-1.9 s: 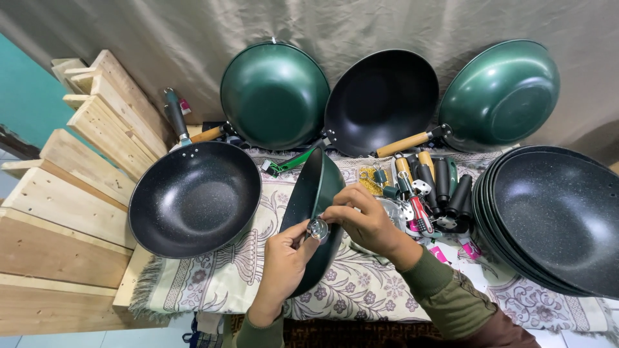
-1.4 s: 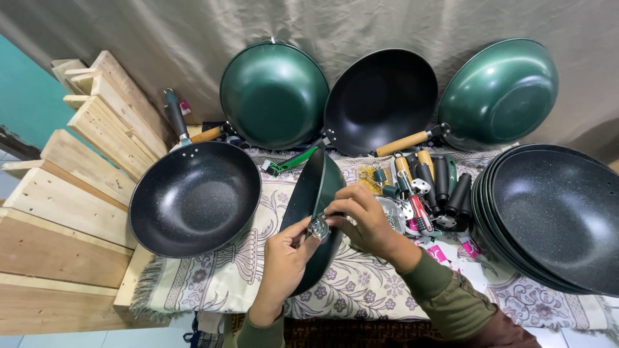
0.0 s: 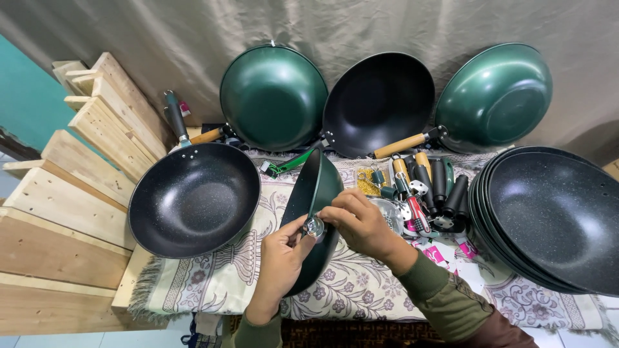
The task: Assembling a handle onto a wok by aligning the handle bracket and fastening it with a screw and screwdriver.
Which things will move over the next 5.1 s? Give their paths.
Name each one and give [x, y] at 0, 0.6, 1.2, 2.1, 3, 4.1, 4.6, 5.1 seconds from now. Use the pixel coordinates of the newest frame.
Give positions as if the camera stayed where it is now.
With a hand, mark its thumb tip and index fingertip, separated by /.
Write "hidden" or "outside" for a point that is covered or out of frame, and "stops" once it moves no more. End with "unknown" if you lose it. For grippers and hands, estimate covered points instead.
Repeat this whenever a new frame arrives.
silver handle bracket: [313, 226] [314, 225] [325, 214] [320, 202] [321, 203] [328, 207] [335, 210] [334, 211]
left hand: [317, 236]/[316, 219] [317, 236]/[316, 216] [315, 248]/[314, 224] [313, 237]/[308, 216] [314, 237]/[310, 217] [318, 241]/[316, 222] [322, 244]/[321, 229] [322, 245]/[321, 235]
right hand: [326, 218]/[322, 212] [323, 216]/[323, 208] [334, 205]/[332, 199] [373, 219]/[368, 218] [366, 221]/[363, 222] [365, 167]/[363, 162] [317, 210]/[308, 213] [324, 214]/[320, 222]

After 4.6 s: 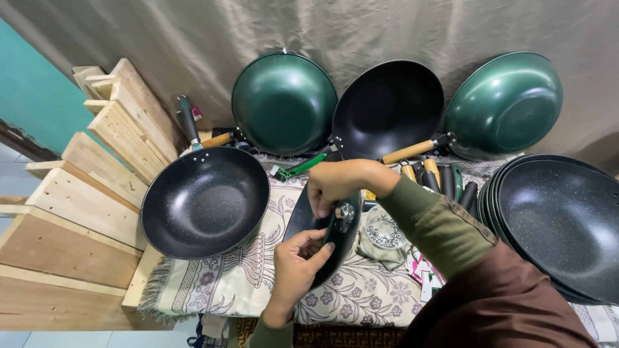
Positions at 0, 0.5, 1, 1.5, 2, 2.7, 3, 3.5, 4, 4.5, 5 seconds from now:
silver handle bracket: [344, 215] [344, 216] [343, 215] [344, 216] [341, 213] [330, 209] stops
small silver nut: hidden hidden hidden hidden hidden hidden hidden hidden hidden [363, 197] [332, 216]
left hand: [331, 248]/[330, 234] [331, 249]/[330, 239] [330, 248]/[328, 240] [331, 249]/[327, 243] [329, 247]/[327, 232] [323, 243]/[323, 229] stops
right hand: [327, 214]/[318, 217] [333, 219]/[330, 226] [331, 221]/[329, 226] [332, 224]/[330, 226] [306, 219]/[330, 218] [359, 167]/[358, 164] [393, 215]/[398, 216] [386, 225]/[389, 230] [387, 226]/[389, 229] [367, 203]/[366, 198] [336, 221]/[337, 216]

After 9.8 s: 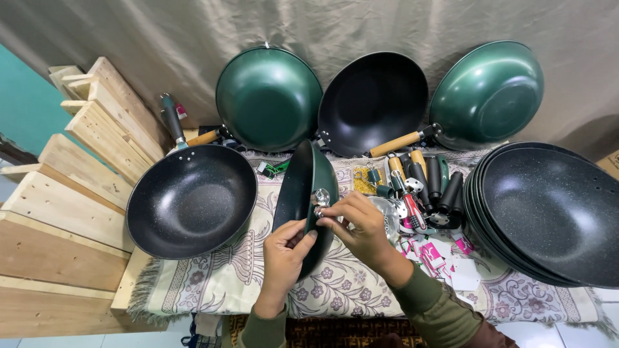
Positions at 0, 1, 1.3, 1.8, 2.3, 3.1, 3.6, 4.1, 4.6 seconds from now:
right hand: [320, 221]/[322, 213] [321, 221]/[317, 213] [322, 222]/[317, 214] [323, 222]/[320, 213] [322, 222]/[321, 215] [320, 221]/[320, 214] [318, 221]/[321, 214] [325, 225]/[321, 211] [334, 226]/[325, 220]

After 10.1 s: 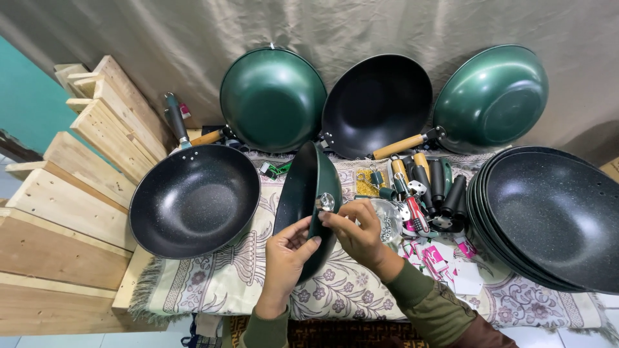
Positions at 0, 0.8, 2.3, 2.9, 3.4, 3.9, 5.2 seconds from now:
green wok with black interior: [309, 210] [310, 209] [306, 210] [300, 207] [300, 208] [309, 207] [337, 244]
silver handle bracket: [326, 203] [327, 201] [314, 197] [303, 192] [305, 193] [327, 185] [343, 160]
left hand: [318, 243]/[316, 219] [320, 242]/[317, 218] [312, 234]/[304, 214] [306, 231]/[300, 210] [307, 231]/[301, 210] [328, 224]/[321, 202] [298, 202]/[289, 180]
right hand: [326, 220]/[322, 216] [327, 217]/[327, 213] [393, 207]/[393, 206] [346, 196]/[349, 190] [341, 186]/[347, 176] [332, 245]/[336, 202] [380, 200]/[373, 180]

